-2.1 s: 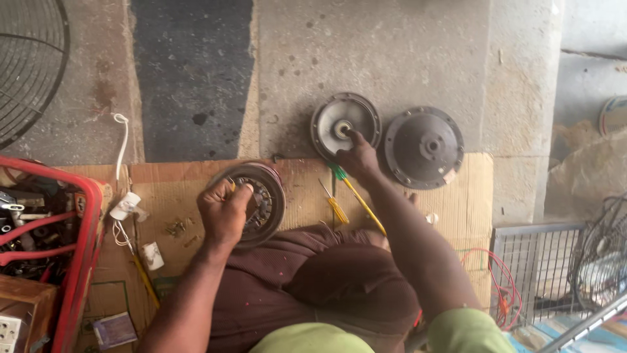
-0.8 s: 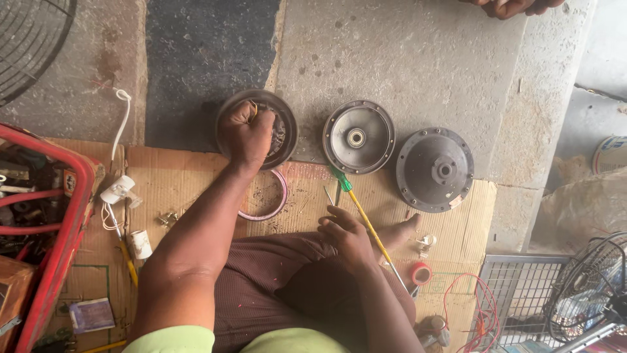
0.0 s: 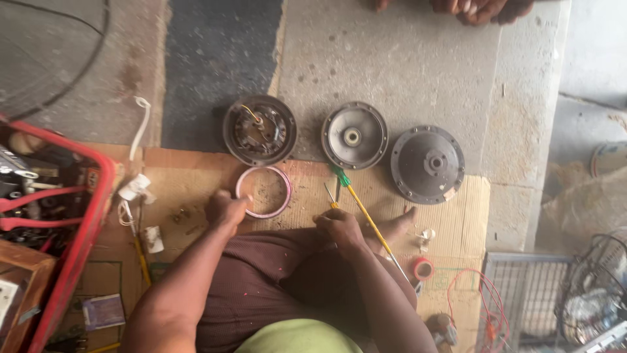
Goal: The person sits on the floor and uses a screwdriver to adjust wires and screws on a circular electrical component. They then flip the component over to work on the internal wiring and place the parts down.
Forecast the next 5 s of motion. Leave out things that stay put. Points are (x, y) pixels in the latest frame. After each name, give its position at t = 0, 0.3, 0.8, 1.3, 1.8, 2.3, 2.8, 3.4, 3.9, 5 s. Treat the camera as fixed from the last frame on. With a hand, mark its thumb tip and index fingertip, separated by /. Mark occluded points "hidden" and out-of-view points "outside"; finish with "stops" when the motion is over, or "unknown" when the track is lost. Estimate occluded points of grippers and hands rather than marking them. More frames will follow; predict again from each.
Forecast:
pink ring: (264, 191) (270, 208) (253, 126) (262, 127) (259, 128) (262, 125) (263, 124) (263, 128) stops
left hand: (252, 195)/(238, 198) (250, 214)/(245, 214) (241, 144)/(234, 148) (258, 139)/(248, 141) (251, 149)/(243, 150) (271, 137)/(272, 139) (267, 138)/(271, 144) (264, 146)/(262, 149) (261, 146)/(260, 159) (257, 146)/(254, 151)

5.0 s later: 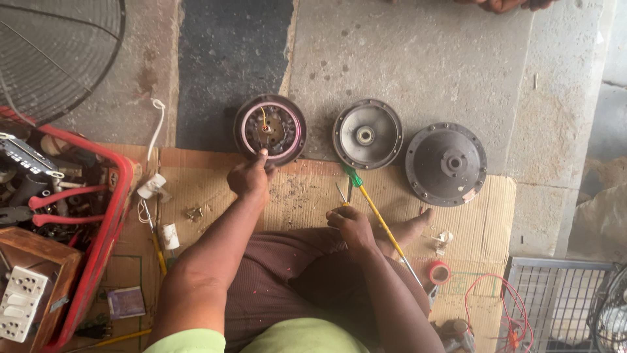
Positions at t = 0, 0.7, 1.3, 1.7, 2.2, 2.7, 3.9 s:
round motor stator with shaft and wires: (270, 130) (261, 129) stops
pink ring: (270, 130) (262, 128) (260, 126) (257, 130) stops
left hand: (264, 149)/(262, 154) (268, 148)/(261, 142) (249, 141)/(255, 143) (260, 164)/(265, 174) (264, 207)/(252, 195) (260, 205)/(260, 198) (288, 235)/(306, 233)
right hand: (328, 213)/(329, 213) (323, 211)/(325, 212) (320, 210)/(322, 212) (318, 215)/(322, 221) (320, 221)/(323, 211) (309, 228)/(315, 227) (290, 243)/(288, 234)

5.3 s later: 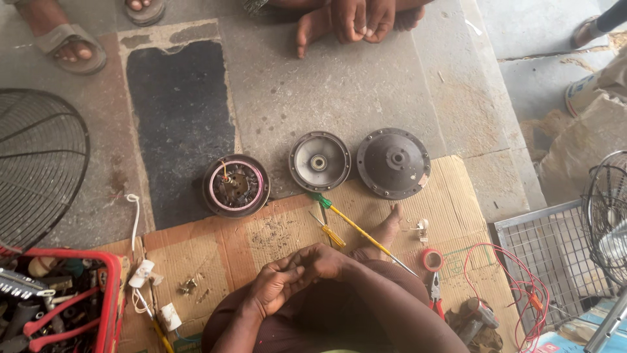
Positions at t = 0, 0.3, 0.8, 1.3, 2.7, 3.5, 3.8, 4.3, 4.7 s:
long screwdriver with green handle and yellow shaft: (364, 233) (364, 233) (364, 233) (351, 198) (314, 225) (373, 213) (372, 212) (367, 215) (364, 222)
left hand: (299, 269)/(307, 256) (279, 243)/(292, 249) (281, 250)/(282, 239) (277, 255)/(282, 245) (290, 255)/(290, 251) (286, 256)/(288, 251) (285, 255)/(288, 252) (286, 253)/(288, 248) (290, 252)/(294, 246)
right hand: (302, 280)/(293, 273) (300, 257)/(298, 255) (342, 227)/(351, 212) (360, 217)/(358, 210) (311, 231)/(305, 224) (372, 211)/(365, 202) (368, 212)/(364, 203) (358, 215)/(355, 210) (345, 229)/(342, 220)

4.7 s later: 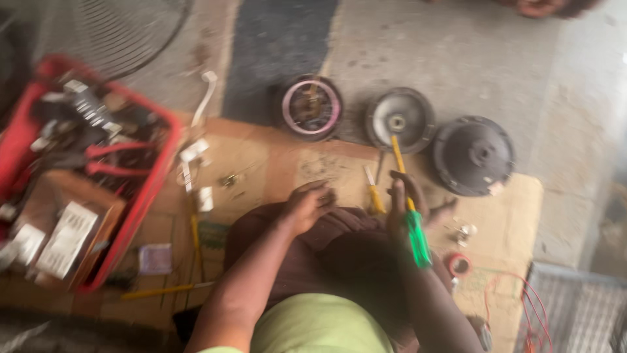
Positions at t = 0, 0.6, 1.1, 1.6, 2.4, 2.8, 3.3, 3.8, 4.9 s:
long screwdriver with green handle and yellow shaft: (406, 191) (269, 174) (265, 177) (262, 174) (258, 177) (258, 176) (291, 202) (337, 193) (379, 197)
left hand: (330, 182)/(334, 180) (255, 162)/(264, 161) (245, 156)/(254, 158) (242, 157)/(251, 156) (244, 158)/(254, 160) (242, 156)/(254, 159) (270, 175)/(274, 173) (334, 181)/(340, 185) (326, 185)/(331, 181)
right hand: (395, 184)/(395, 175) (366, 216)/(359, 191) (351, 213)/(348, 197) (348, 213)/(347, 196) (340, 212)/(338, 196) (339, 212)/(339, 197) (354, 207)/(343, 197) (360, 230)/(356, 214) (379, 227)/(382, 211)

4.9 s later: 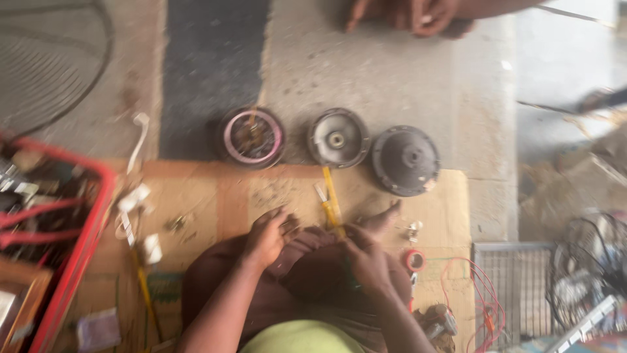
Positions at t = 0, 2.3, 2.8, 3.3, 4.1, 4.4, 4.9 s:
round motor stator with shaft and wires: (252, 137) (289, 83) (288, 92) stops
pink ring: (252, 136) (291, 79) (289, 89) stops
long screwdriver with green handle and yellow shaft: (335, 211) hidden (330, 255) (341, 240) (326, 174) stops
left hand: (283, 208)/(288, 204) (294, 87)/(289, 80) (269, 138)/(266, 133) (254, 196)/(253, 194) (251, 209)/(248, 203) stops

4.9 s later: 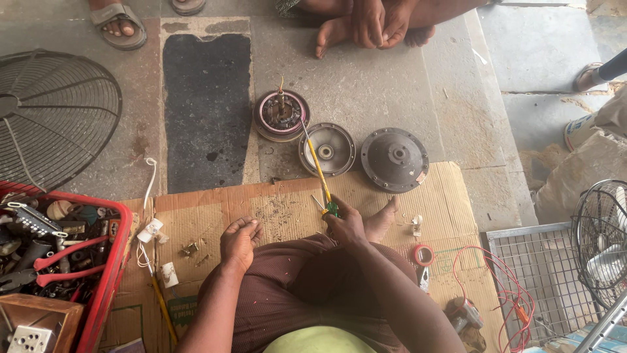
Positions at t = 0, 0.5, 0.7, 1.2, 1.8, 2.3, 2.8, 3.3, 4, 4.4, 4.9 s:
long screwdriver with green handle and yellow shaft: (318, 171) (324, 169) (327, 171) (325, 171) (325, 171) (323, 171) (325, 170) (340, 184) (362, 245) (371, 240) (363, 215)
left hand: (256, 215)/(253, 211) (255, 216)/(252, 211) (255, 215)/(253, 210) (255, 216)/(253, 211) (254, 215)/(251, 211) (252, 215)/(250, 211) (252, 216)/(249, 211) (227, 210)/(181, 222) (255, 216)/(206, 212) (275, 231)/(258, 220) (273, 230)/(258, 221)
right hand: (326, 216)/(331, 193) (331, 215)/(336, 193) (331, 218)/(337, 196) (331, 219)/(337, 199) (329, 219)/(332, 206) (328, 221)/(331, 206) (330, 219)/(337, 201) (333, 211)/(337, 199) (332, 208)/(336, 201) (329, 207)/(332, 201) (334, 204)/(331, 209)

